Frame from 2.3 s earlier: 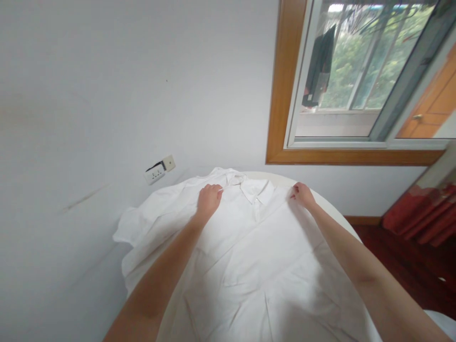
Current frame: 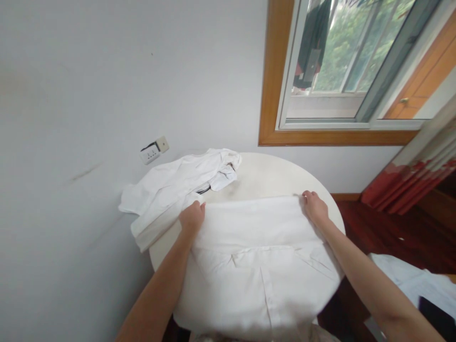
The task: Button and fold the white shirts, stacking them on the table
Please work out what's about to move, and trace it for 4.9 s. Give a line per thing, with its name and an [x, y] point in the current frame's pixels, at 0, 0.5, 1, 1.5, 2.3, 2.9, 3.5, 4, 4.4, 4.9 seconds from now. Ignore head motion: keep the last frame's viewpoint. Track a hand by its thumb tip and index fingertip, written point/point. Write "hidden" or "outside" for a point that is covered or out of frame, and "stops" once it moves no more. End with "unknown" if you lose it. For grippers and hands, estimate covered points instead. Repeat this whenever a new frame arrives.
white collared shirt: [258, 258] [259, 260] [257, 262] [258, 261] [261, 246] [258, 243] [258, 245] [259, 245] [258, 243] [259, 240]
left hand: [203, 203]/[199, 208] [240, 207]/[244, 200] [231, 216]/[229, 205] [214, 205]/[212, 203] [246, 206]/[247, 197] [243, 207]/[244, 198] [232, 204]/[229, 194] unknown
right hand: [307, 197]/[304, 195] [264, 201]/[261, 198] [279, 205]/[279, 195] [293, 197]/[293, 196] [254, 201]/[256, 194] [256, 203]/[257, 195] [280, 193]/[285, 186] [283, 184]/[288, 182] [282, 184]/[289, 180] [278, 185]/[280, 177]

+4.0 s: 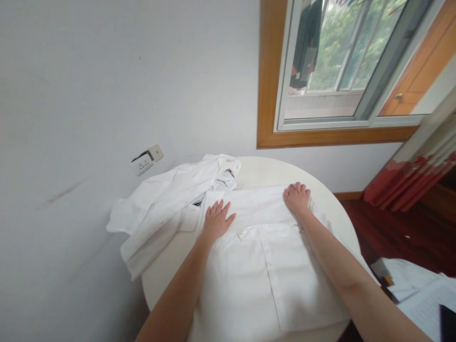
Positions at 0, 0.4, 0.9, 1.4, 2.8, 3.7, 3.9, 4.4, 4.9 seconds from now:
white collared shirt: [265, 258] [264, 257] [264, 253] [263, 250] [264, 263] [270, 265] [270, 264] [267, 246] [267, 218]
right hand: [287, 190]/[292, 187] [286, 190]/[292, 184] [281, 191]/[283, 182] [280, 192]/[284, 184] [291, 223]/[289, 210] [332, 337]/[305, 298] [329, 317]/[303, 296] [363, 281]/[346, 274] [337, 205]/[336, 206]

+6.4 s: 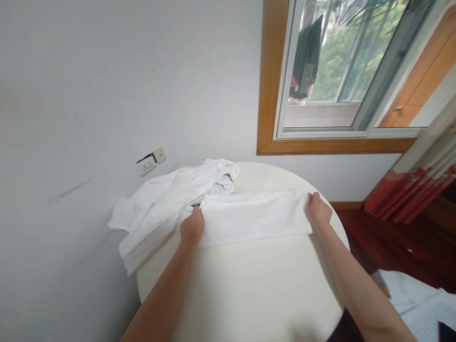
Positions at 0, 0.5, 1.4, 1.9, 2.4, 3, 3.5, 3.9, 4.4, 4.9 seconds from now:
left hand: [201, 211]/[198, 213] [204, 212]/[205, 203] [241, 205]/[236, 204] [237, 207]/[234, 204] [237, 207]/[236, 204] [236, 206]/[235, 204] [233, 204]/[233, 203] [228, 201]/[223, 204] [225, 205]/[220, 206] [225, 205]/[220, 206]
right hand: [310, 197]/[313, 200] [306, 200]/[307, 198] [270, 198]/[269, 199] [269, 199]/[272, 200] [264, 203]/[267, 203] [257, 201]/[256, 200] [262, 198]/[268, 200] [265, 201]/[269, 200] stops

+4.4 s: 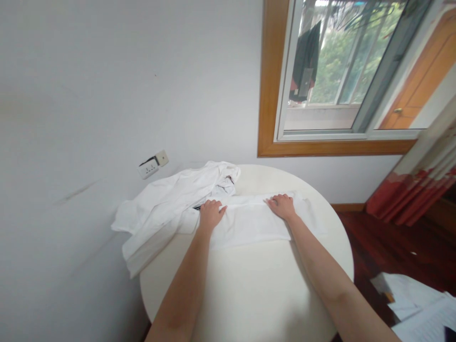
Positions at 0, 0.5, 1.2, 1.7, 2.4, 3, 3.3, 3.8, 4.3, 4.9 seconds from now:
left hand: [226, 207]/[221, 207] [226, 207]/[221, 208] [226, 207]/[222, 208] [226, 207]/[221, 208] [222, 204]/[223, 200] [245, 223]/[244, 213] [231, 226]/[231, 214] [224, 223]/[224, 213] [250, 230]/[248, 217] [226, 233]/[227, 220]
right hand: [268, 200]/[272, 202] [269, 201]/[273, 202] [269, 201]/[273, 202] [269, 202]/[272, 201] [270, 200]/[274, 201] [253, 221]/[251, 210] [265, 219]/[263, 208] [291, 213]/[291, 204] [258, 230]/[256, 214] [287, 224]/[287, 212]

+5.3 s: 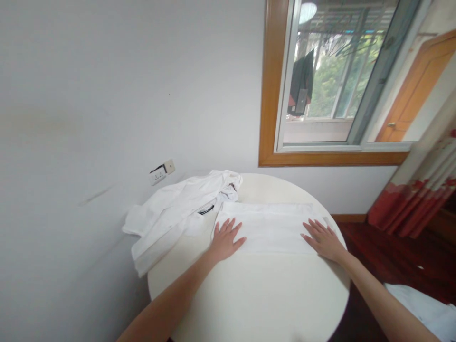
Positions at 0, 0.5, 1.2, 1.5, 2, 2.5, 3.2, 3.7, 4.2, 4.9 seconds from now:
white collared shirt: [269, 228] [300, 222] [294, 194] stops
white collared shirt: [175, 212] [175, 212] [175, 212] [175, 212] [175, 212] [175, 208] [190, 216] [206, 232] [214, 239] [225, 241]
left hand: [243, 240]/[242, 225] [258, 217]/[261, 206] [244, 224]/[249, 220] [243, 224]/[249, 220] [238, 221]/[244, 216] [194, 211]/[193, 203] [234, 225]/[234, 223] [277, 258]/[276, 255] [258, 246]/[260, 242] [221, 226]/[225, 227]
right hand: [306, 238]/[305, 225] [301, 241]/[298, 227] [290, 204]/[293, 199] [288, 202]/[291, 197] [288, 203]/[289, 201] [273, 219]/[270, 215] [274, 219]/[269, 216] [266, 218]/[267, 223] [281, 227]/[282, 227] [287, 218]/[282, 211]

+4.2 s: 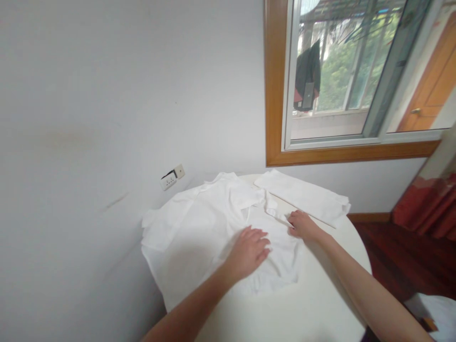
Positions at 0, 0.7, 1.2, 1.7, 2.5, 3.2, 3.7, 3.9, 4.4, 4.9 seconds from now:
white collared shirt: [221, 242] [233, 244] [242, 262] [247, 271] [256, 280] [257, 294] [254, 288] [256, 290] [257, 285] [258, 285]
left hand: [266, 250]/[269, 245] [229, 228]/[233, 229] [253, 253]/[254, 253] [265, 254]/[262, 256] [240, 263]/[244, 263] [240, 239]/[237, 244] [218, 215]/[216, 218] [208, 219]/[206, 221] [203, 219]/[202, 220] [226, 230]/[228, 222]
right hand: [291, 228]/[292, 229] [297, 219]/[291, 212] unknown

